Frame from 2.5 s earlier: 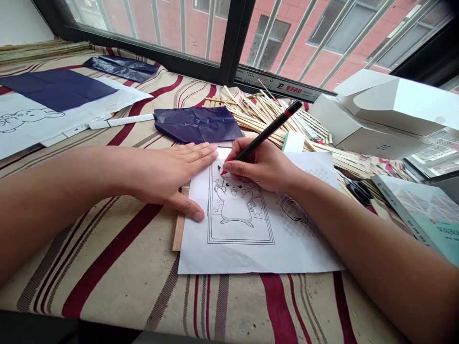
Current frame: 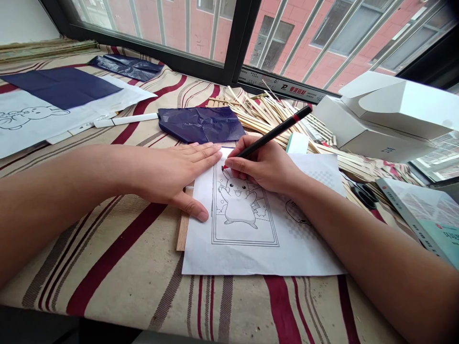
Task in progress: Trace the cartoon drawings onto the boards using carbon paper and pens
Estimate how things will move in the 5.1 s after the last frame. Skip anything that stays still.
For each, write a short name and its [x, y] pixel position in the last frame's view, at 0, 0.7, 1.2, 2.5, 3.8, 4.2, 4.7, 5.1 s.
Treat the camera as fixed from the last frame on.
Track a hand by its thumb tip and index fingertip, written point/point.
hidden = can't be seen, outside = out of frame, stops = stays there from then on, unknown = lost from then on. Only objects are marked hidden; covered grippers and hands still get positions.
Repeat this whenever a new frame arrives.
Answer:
right hand: [218, 166]/[235, 161] [218, 167]/[235, 163] [217, 163]/[235, 159] [221, 171]/[237, 167] [223, 161]/[236, 158] [221, 163]/[237, 158] [227, 163]/[237, 160] [230, 165]/[240, 162]

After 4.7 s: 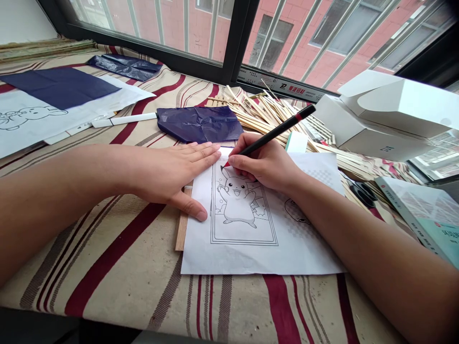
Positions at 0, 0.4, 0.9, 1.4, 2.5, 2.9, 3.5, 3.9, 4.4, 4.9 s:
right hand: [226, 163]/[236, 159] [229, 164]/[239, 162] [230, 166]/[240, 164] [233, 169]/[242, 167] [228, 164]/[239, 162] [225, 163]/[238, 160] [221, 166]/[235, 162] [221, 170]/[234, 166] [220, 166]/[236, 160] [222, 165]/[236, 160]

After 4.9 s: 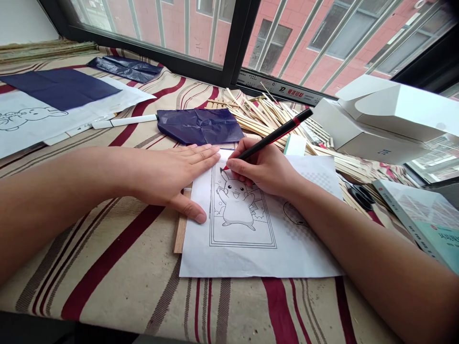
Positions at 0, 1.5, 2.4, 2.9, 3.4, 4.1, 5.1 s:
black pen with red tip and band: [268, 140] [280, 134] [281, 153] [279, 157] [280, 157] [284, 154] [284, 156]
right hand: [221, 167]/[235, 163] [232, 149]/[248, 151] [226, 176]/[241, 174] [226, 178]/[242, 177] [227, 178]/[241, 177] [232, 172]/[245, 173] [232, 174]/[244, 175]

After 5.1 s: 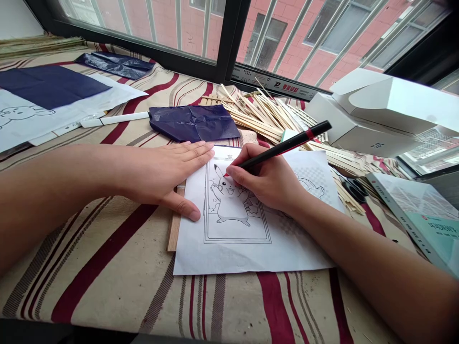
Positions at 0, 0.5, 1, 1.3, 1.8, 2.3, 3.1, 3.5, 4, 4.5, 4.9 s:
black pen with red tip and band: [277, 151] [280, 148] [281, 146] [282, 146] [286, 148] [278, 146] [279, 145] [282, 144] stops
right hand: [226, 171]/[237, 172] [228, 170]/[239, 172] [232, 170]/[242, 172] [233, 171]/[243, 172] [227, 165]/[239, 162] [225, 170]/[240, 168] [230, 170]/[240, 170] [234, 170]/[243, 170] [237, 170]/[248, 170] stops

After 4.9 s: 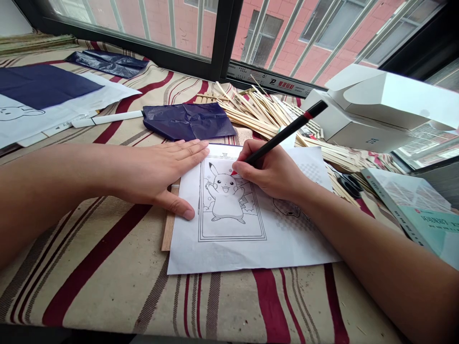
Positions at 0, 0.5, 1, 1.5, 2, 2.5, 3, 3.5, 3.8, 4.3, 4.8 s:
right hand: [231, 168]/[243, 168] [222, 170]/[237, 168] [231, 167]/[245, 167] [230, 168]/[245, 166] [230, 171]/[245, 169] [232, 170]/[245, 170] [233, 169]/[245, 169] [234, 167]/[246, 169] [234, 168]/[247, 169] [236, 167]/[249, 168] [239, 166]/[252, 168]

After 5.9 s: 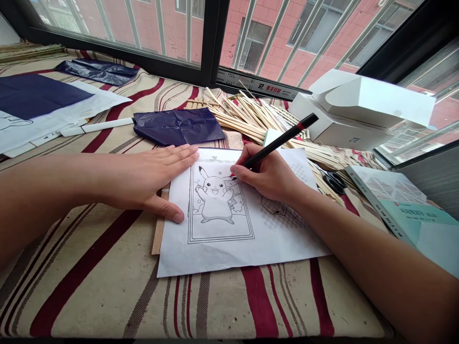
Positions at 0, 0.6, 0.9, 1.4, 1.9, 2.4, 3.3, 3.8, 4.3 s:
left hand: [187, 217]/[195, 157] [185, 217]/[194, 157] [187, 216]/[197, 156] [220, 206]/[223, 149] [225, 208]/[224, 164] stops

